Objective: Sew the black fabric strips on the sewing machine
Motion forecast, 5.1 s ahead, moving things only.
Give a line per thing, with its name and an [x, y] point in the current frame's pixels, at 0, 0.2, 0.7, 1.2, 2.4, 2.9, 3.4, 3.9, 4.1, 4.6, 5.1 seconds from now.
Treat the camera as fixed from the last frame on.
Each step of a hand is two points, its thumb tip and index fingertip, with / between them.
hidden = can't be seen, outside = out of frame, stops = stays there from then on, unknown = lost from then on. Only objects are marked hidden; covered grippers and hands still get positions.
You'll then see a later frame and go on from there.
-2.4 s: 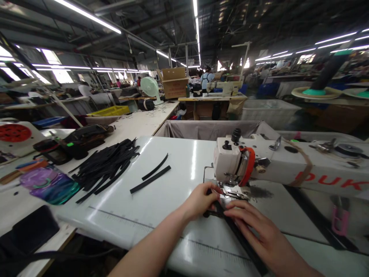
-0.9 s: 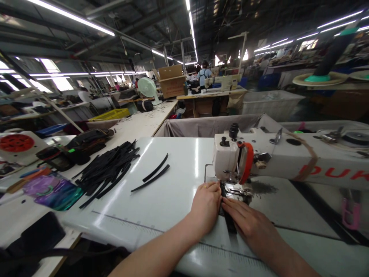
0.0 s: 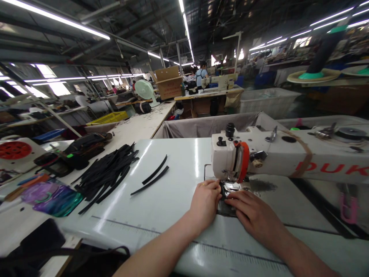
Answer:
black fabric strip: [223, 192] [222, 189] [222, 188] [223, 187] [223, 226] [229, 227] [231, 225] [227, 213] [225, 204] [223, 192] [222, 189]
left hand: [221, 194]/[224, 196] [223, 194]/[225, 196] [223, 194]/[225, 193] [223, 193]/[224, 191] [221, 200]/[221, 203] [223, 198]/[224, 201] [223, 195]/[224, 198] [221, 192]/[224, 194] [222, 192]/[224, 197] stops
right hand: [238, 206]/[226, 203] [236, 203]/[223, 195] [237, 203]/[223, 193] [236, 203]/[224, 194] [235, 206]/[224, 198] [236, 204]/[226, 197] [236, 204]/[225, 198] [237, 211]/[227, 211] [240, 222]/[230, 227] [236, 205]/[226, 202] [234, 204]/[225, 197]

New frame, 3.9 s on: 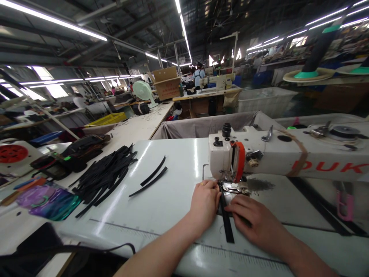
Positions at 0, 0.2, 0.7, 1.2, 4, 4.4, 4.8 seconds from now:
black fabric strip: [225, 213] [223, 204] [221, 192] [221, 189] [163, 173] stops
black fabric strip: [317, 208] [317, 208] [317, 208] [317, 208] [216, 221] [224, 215] [223, 213]
left hand: [220, 192]/[222, 194] [220, 192]/[223, 197] [220, 193]/[223, 198] [222, 194]/[222, 199] [212, 189]/[216, 189] [218, 194]/[220, 196] [220, 197]/[222, 196]
right hand: [235, 210]/[225, 211] [238, 222]/[229, 226] [234, 205]/[224, 202] [233, 204]/[223, 197] unknown

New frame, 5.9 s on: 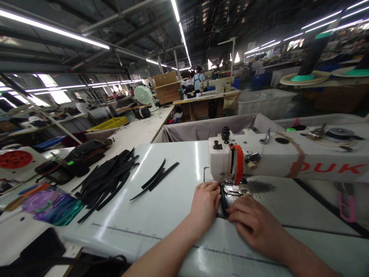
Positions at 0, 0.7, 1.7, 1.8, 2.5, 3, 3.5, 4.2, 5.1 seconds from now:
black fabric strip: [224, 200] [222, 191] [221, 188] [220, 188] [218, 186] [221, 221] [225, 227] [227, 225] [223, 202]
left hand: [220, 195]/[223, 195] [222, 196]/[224, 197] [221, 200]/[225, 194] [221, 200]/[225, 193] [214, 184]/[218, 185] [219, 194]/[220, 198] [222, 203]/[225, 201] [224, 199]/[225, 196] [222, 197]/[223, 195]
right hand: [236, 218]/[230, 224] [233, 210]/[221, 199] [233, 208]/[222, 201] [233, 208]/[222, 201] [234, 207]/[223, 201] [233, 208]/[221, 199] [235, 208]/[223, 200] [235, 209]/[223, 201] [236, 213]/[228, 220]

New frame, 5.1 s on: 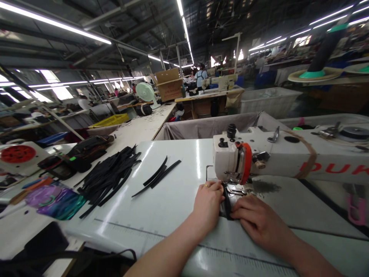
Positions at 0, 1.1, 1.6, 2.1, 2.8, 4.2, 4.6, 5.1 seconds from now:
black fabric strip: [227, 201] [224, 189] [226, 189] [217, 185] [175, 177] stops
black fabric strip: [333, 208] [333, 208] [333, 208] [307, 195] [232, 234] [231, 221] [229, 207] [226, 195]
left hand: [225, 196]/[225, 194] [225, 197]/[227, 202] [225, 199]/[225, 204] [221, 190]/[217, 181] [221, 193]/[220, 188] [224, 191]/[225, 198] stops
right hand: [240, 212]/[231, 219] [241, 205]/[227, 198] [239, 206]/[226, 200] [295, 189]/[292, 194] [240, 219]/[224, 212] [242, 211]/[224, 200] [242, 219]/[232, 223] [242, 209]/[226, 203]

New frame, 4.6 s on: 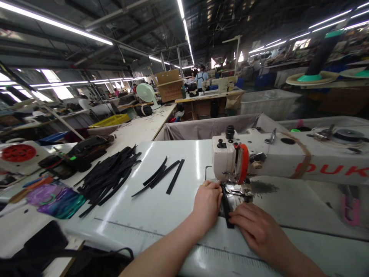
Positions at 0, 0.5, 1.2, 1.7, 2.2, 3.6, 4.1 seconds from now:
black fabric strip: [227, 206] [224, 195] [223, 189] [222, 190] [216, 183] [228, 216] [226, 201]
left hand: [221, 193]/[225, 198] [222, 192]/[226, 199] [223, 194]/[225, 201] [213, 180]/[213, 180] [215, 183]/[214, 186] [225, 198]/[228, 202] [224, 195]/[226, 199]
right hand: [239, 218]/[230, 222] [240, 209]/[225, 203] [240, 208]/[225, 199] [240, 208]/[227, 203] [239, 209]/[226, 200] [237, 209]/[225, 202] [236, 217]/[231, 221]

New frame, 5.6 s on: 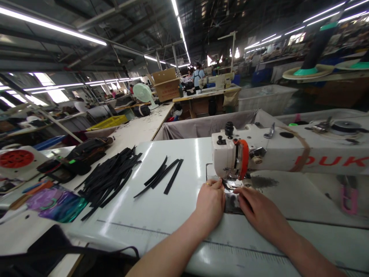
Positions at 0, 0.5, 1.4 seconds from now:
black fabric strip: [223, 183] [222, 180] [208, 173]
left hand: [225, 191]/[226, 194] [225, 191]/[225, 194] [205, 180]/[205, 170]

